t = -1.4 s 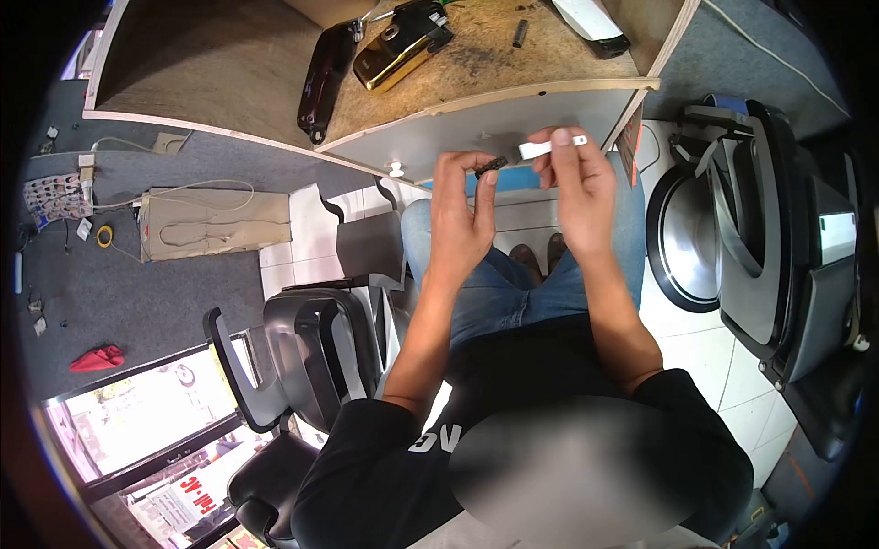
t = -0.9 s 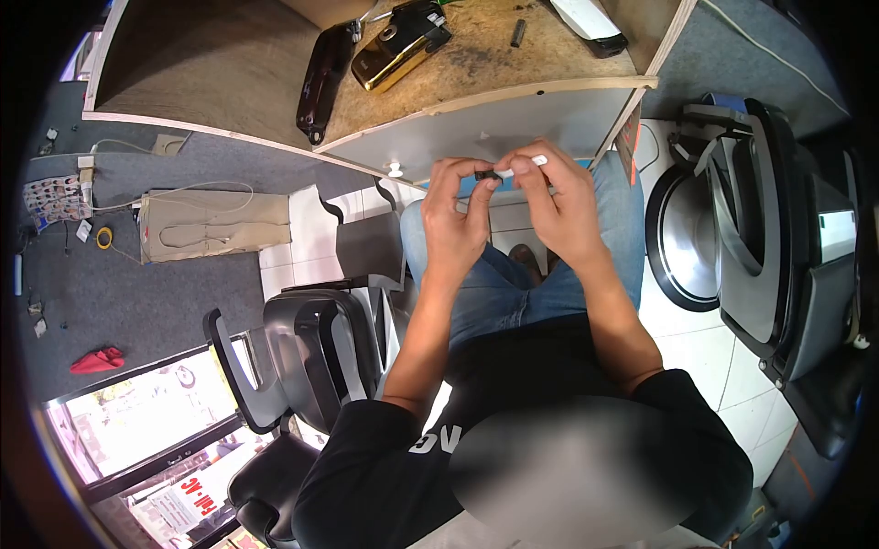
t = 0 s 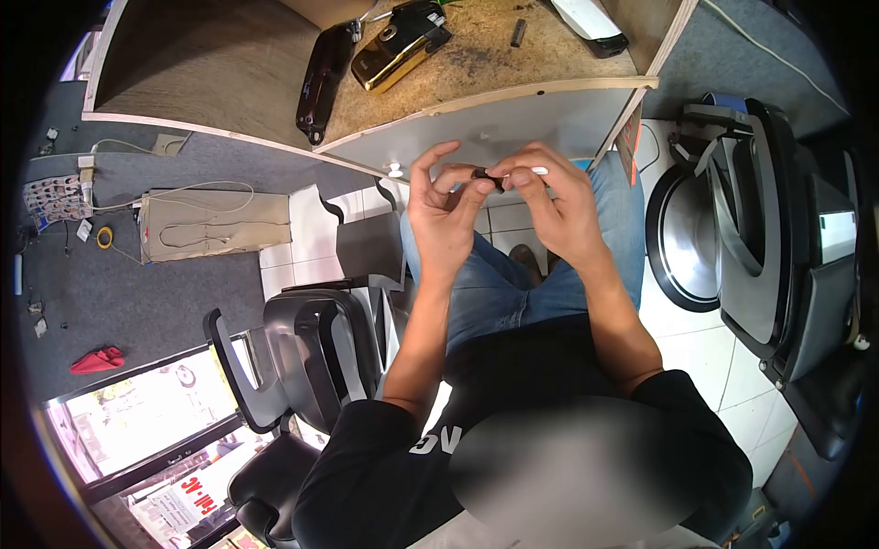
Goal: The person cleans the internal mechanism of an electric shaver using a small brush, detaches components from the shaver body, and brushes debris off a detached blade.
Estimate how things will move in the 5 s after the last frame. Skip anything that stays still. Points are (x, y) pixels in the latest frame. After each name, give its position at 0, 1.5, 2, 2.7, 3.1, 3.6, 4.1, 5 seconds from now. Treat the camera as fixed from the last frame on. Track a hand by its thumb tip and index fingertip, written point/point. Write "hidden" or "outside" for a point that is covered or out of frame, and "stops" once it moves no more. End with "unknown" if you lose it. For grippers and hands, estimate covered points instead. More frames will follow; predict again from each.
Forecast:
small white cleaning brush: (519, 173) (528, 161) (538, 156) (505, 186) (513, 181) (516, 170) (510, 171) (510, 176)
small dark shaver blade: (489, 180) (492, 185) (473, 181) stops
left hand: (489, 181)/(460, 146) (494, 183)/(456, 148) (452, 182)/(462, 164) (459, 180)/(459, 164) (468, 180)/(463, 168) (466, 178)/(462, 166) (457, 176)/(457, 164) (474, 179)/(467, 167)
right hand: (504, 175)/(498, 174) (523, 154)/(514, 152) (537, 154)/(515, 143) (499, 190)/(488, 172) (501, 189)/(492, 173) (503, 177)/(494, 165) (507, 171)/(497, 165) (506, 172)/(502, 175)

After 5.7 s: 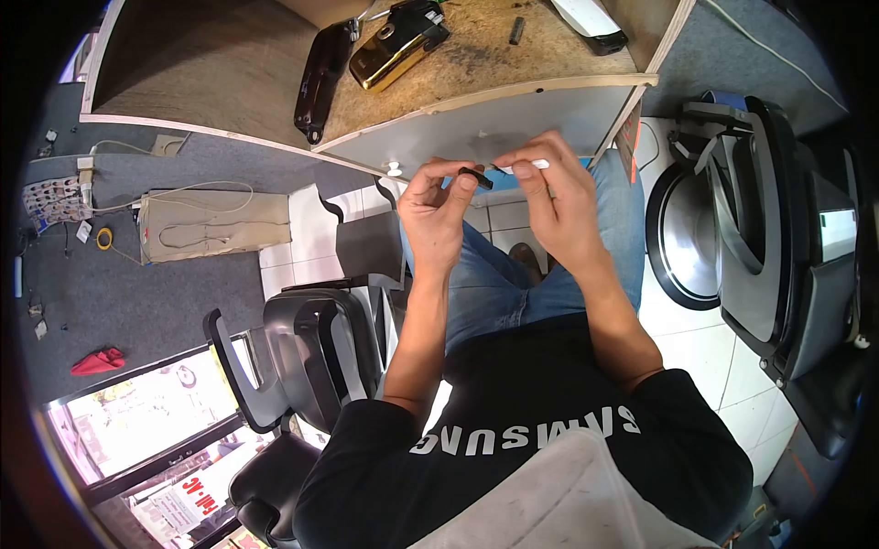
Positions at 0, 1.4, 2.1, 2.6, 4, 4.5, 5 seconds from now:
small white cleaning brush: (519, 167) (503, 180) (515, 166) (520, 161) (543, 170) (544, 171) (560, 160)
left hand: (476, 178)/(469, 166) (476, 179)/(471, 166) (474, 175)/(472, 163) (479, 178)/(477, 161) (419, 173)/(443, 186) (478, 175)/(480, 160) (482, 178)/(484, 161)
right hand: (506, 170)/(502, 167) (494, 178)/(495, 181) (505, 166)/(501, 166) (513, 159)/(500, 157) (498, 172)/(501, 164) (496, 178)/(502, 162) (552, 148)/(530, 152)

